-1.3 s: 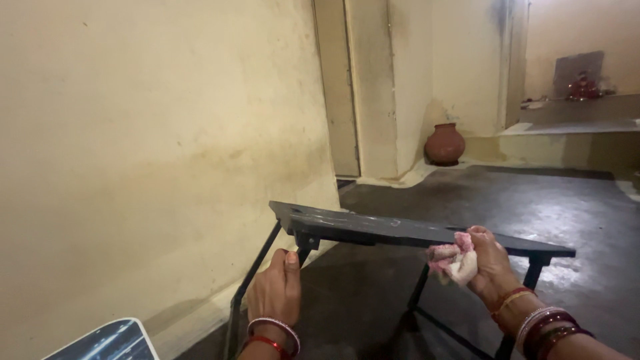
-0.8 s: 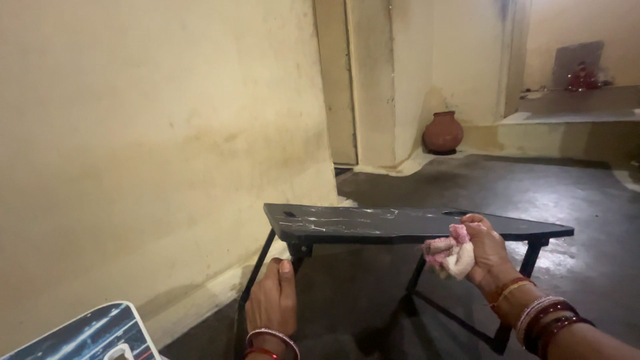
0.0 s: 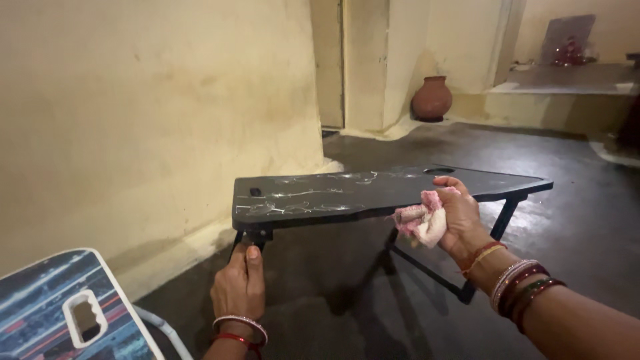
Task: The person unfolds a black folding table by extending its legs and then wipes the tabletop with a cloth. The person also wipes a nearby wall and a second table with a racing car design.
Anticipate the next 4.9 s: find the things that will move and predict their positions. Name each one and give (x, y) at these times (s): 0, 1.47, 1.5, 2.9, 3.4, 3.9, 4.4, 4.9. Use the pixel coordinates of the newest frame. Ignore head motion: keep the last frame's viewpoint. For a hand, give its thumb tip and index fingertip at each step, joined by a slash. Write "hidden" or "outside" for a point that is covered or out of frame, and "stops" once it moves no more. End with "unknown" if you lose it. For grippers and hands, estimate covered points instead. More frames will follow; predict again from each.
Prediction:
black folding table with floral pattern: (375, 194) (380, 238) (380, 238) (389, 224) (381, 207) (361, 193) (343, 186) (335, 183)
pink and white cloth: (421, 221) (422, 272) (423, 273) (480, 286) (466, 256) (463, 226) (454, 208) (441, 219)
left hand: (252, 246)/(253, 245) (307, 279)/(276, 253) (307, 278)/(280, 252) (322, 226)/(315, 213) (314, 203)/(303, 189) (303, 177)/(297, 164) (289, 160)/(280, 149) (276, 168)/(277, 141)
right hand: (436, 191)/(439, 179) (437, 244)/(440, 229) (437, 245)/(439, 229) (485, 259)/(501, 252) (480, 221)/(475, 230) (460, 198)/(478, 199) (444, 181)/(450, 183) (423, 193)/(440, 185)

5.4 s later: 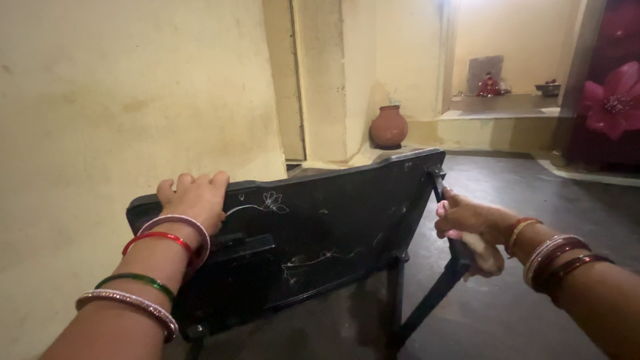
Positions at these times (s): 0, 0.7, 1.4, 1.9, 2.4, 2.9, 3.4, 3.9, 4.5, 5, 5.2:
black folding table with floral pattern: (295, 240) (292, 245) (288, 245) (284, 244) (278, 239) (280, 238) (284, 238) (286, 235) (303, 214) (330, 202) (341, 198)
pink and white cloth: (474, 250) (503, 247) hidden hidden hidden (421, 172) (343, 178) (351, 176) (380, 171) (408, 170) (421, 173)
left hand: (221, 217)/(223, 187) (216, 220)/(218, 189) (218, 218)/(215, 189) (214, 214)/(213, 186) (202, 209)/(203, 183) (211, 213)/(209, 184) (216, 217)/(215, 187) (218, 217)/(218, 186) (213, 211)/(221, 177) (209, 203)/(224, 185) (211, 207)/(226, 187)
right hand: (437, 231)/(443, 197) (463, 224)/(445, 189) (476, 203)/(462, 175) (481, 199)/(464, 175) (488, 194)/(478, 173) (419, 175)/(415, 145) (348, 186)/(344, 163) (353, 178)/(351, 167) (380, 167)/(379, 147) (408, 164)/(415, 146) (420, 166)/(432, 145)

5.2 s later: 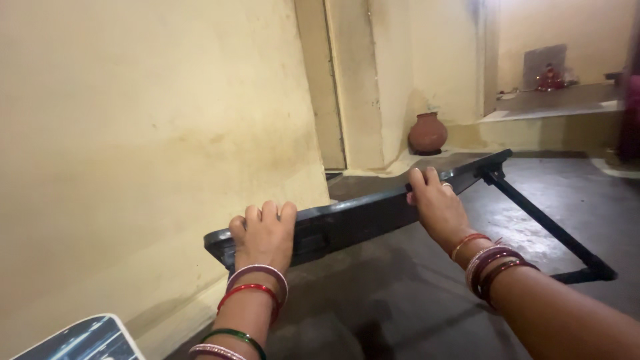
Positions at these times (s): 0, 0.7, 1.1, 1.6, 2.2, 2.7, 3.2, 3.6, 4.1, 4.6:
black folding table with floral pattern: (355, 218) (378, 226) (380, 235) (395, 237) (382, 241) (374, 244) (354, 253) (356, 259) (360, 259) (344, 266)
pink and white cloth: (410, 199) (442, 215) (466, 227) (437, 256) (448, 259) (448, 260) (437, 295) (427, 308) (387, 344) (389, 335)
left hand: (280, 225)/(287, 213) (283, 253)/(295, 241) (285, 265)/(295, 250) (297, 281)/(306, 265) (328, 299)/(335, 282) (345, 295)/(346, 286) (339, 336)/(339, 326) outside/(328, 322) outside/(316, 318) outside/(311, 317)
right hand: (409, 194)/(417, 181) (434, 218)/(441, 200) (458, 212)/(456, 195) (446, 211)/(449, 212) (455, 219)/(454, 221) (456, 219)/(453, 219) (441, 250)/(440, 257) (435, 257)/(459, 268) (391, 281)/(454, 280) (384, 279)/(441, 276)

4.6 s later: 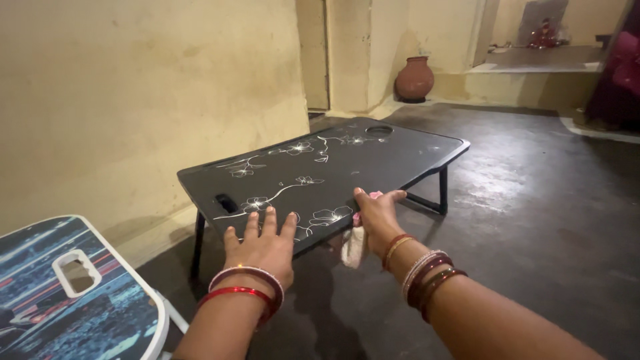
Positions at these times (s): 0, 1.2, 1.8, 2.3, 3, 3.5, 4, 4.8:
black folding table with floral pattern: (322, 175) (286, 171) (287, 170) (288, 167) (271, 168) (274, 174) (275, 177) (288, 160)
pink and white cloth: (355, 238) (343, 227) (350, 228) (334, 247) (278, 279) (281, 274) (276, 280) (278, 293)
left hand: (277, 259)/(290, 213) (282, 241)/(274, 206) (284, 266)/(282, 208) (270, 302)/(271, 220) outside/(136, 276) outside/(106, 306) outside/(111, 304) outside/(118, 313)
right hand: (357, 191)/(405, 195) (338, 178)/(380, 186) (340, 175)/(372, 185) (326, 192)/(359, 197) (279, 214)/(285, 221) (288, 216)/(291, 223) (284, 219)/(288, 224) (267, 243)/(317, 242)

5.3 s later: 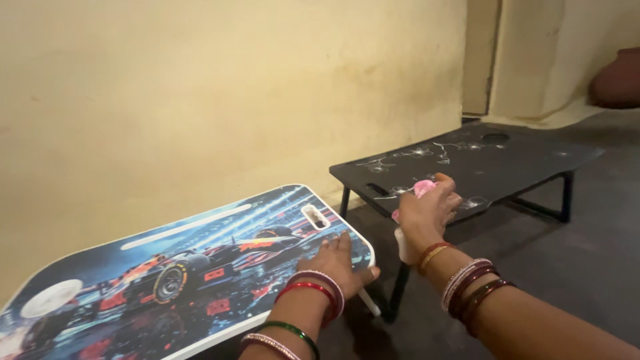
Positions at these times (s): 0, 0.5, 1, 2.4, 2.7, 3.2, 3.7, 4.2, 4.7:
pink and white cloth: (411, 215) (383, 169) (345, 85) (210, 20) (157, 35) outside outside outside outside
left hand: (377, 275)/(342, 231) (358, 229)/(325, 167) (336, 121)/(314, 69) (228, 33)/(228, 16) (170, 50)/(165, 27) outside outside outside outside
right hand: (405, 197)/(441, 175) (377, 153)/(397, 117) (378, 3)/(357, 13) outside/(196, 37) outside/(153, 42) outside outside outside (52, 235)/(49, 196)

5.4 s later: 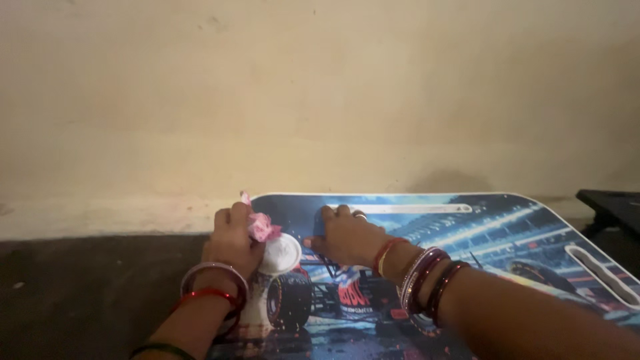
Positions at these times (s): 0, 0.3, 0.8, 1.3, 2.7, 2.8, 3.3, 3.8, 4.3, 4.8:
pink and white cloth: (260, 224) (259, 239) (266, 245) (268, 244) (512, 117) (510, 106) outside outside hidden hidden
left hand: (263, 237)/(248, 207) (258, 255)/(245, 227) (260, 259)/(252, 228) (263, 260)/(255, 224) (533, 146)/(484, 47) (521, 137)/(483, 44) (490, 29)/outside outside unknown
right hand: (305, 243)/(326, 215) (293, 266)/(319, 224) (296, 275)/(319, 229) (298, 271)/(323, 226) (513, 148)/(499, 89) (508, 138)/(497, 84) outside outside unknown

